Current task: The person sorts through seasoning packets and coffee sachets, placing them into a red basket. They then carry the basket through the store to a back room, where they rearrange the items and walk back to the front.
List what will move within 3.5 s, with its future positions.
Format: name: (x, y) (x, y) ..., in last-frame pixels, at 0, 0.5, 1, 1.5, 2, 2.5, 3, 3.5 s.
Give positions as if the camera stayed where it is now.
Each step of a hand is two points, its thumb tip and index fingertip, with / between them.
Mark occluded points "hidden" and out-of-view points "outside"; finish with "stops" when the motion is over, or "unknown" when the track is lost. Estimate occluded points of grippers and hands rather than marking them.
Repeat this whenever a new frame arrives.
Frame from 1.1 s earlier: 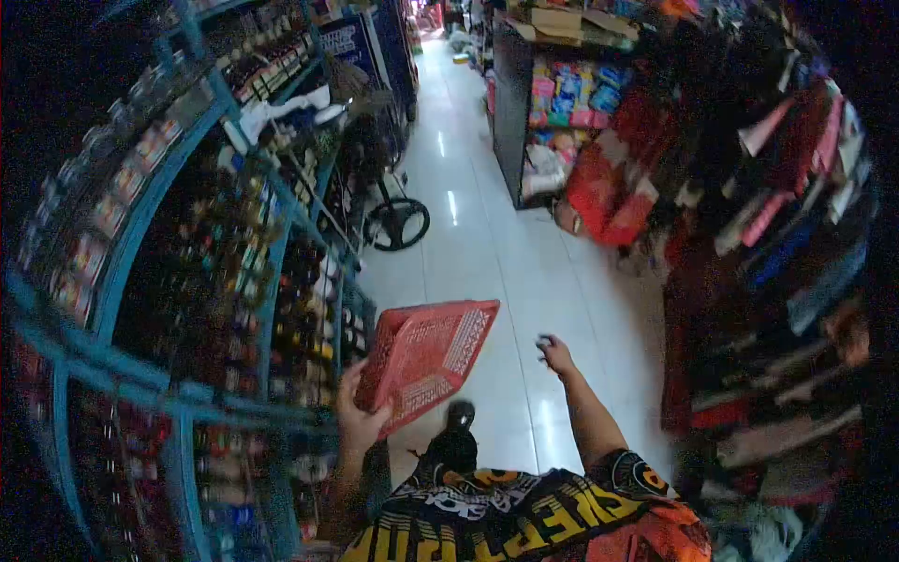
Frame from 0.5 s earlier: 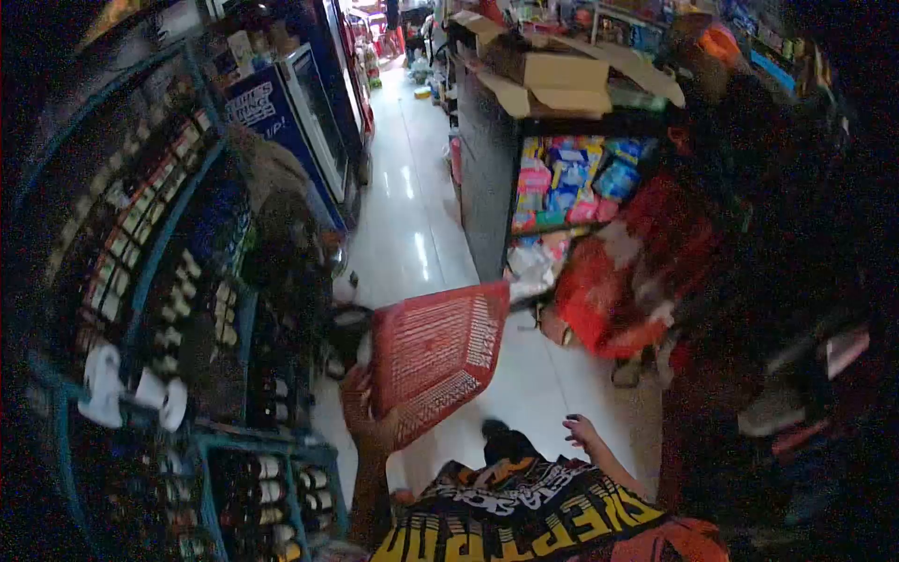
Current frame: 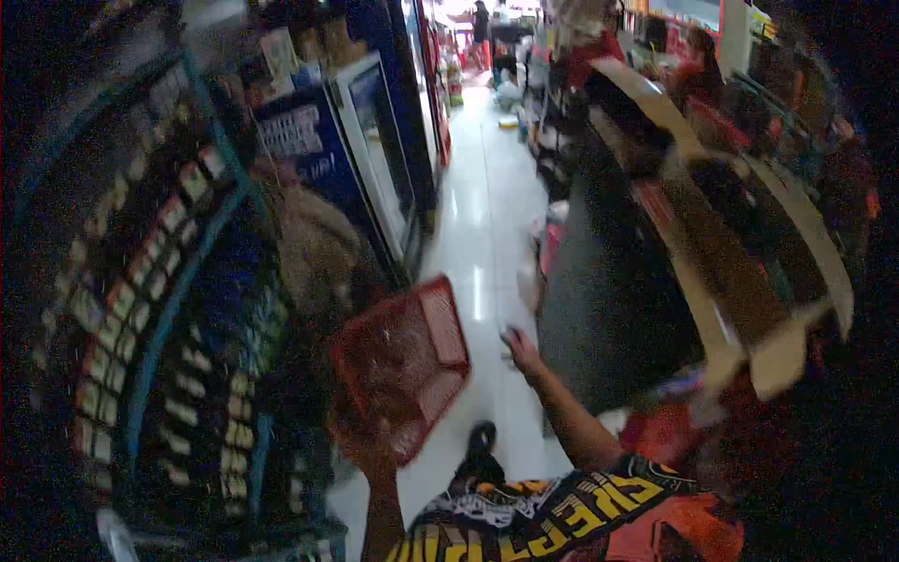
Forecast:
red plastic basket: (402, 365) (489, 189) (489, 135) (513, 104) (484, 72) (499, 59) (480, 41) (494, 41)
left hand: (386, 416)/(337, 402) (462, 170)/(444, 159) (428, 122)/(420, 122) (483, 62)/(483, 61) (456, 58)/(452, 59) (472, 44)/(471, 45) (460, 41)/(460, 43) (476, 31)/(476, 33)
right hand: (505, 342)/(509, 332) (517, 214)/(513, 215) (504, 140)/(506, 142) (521, 106)/(520, 111) (493, 74)/(491, 78) (501, 60)/(500, 63) (486, 42)/(485, 45) (497, 41)/(495, 43)

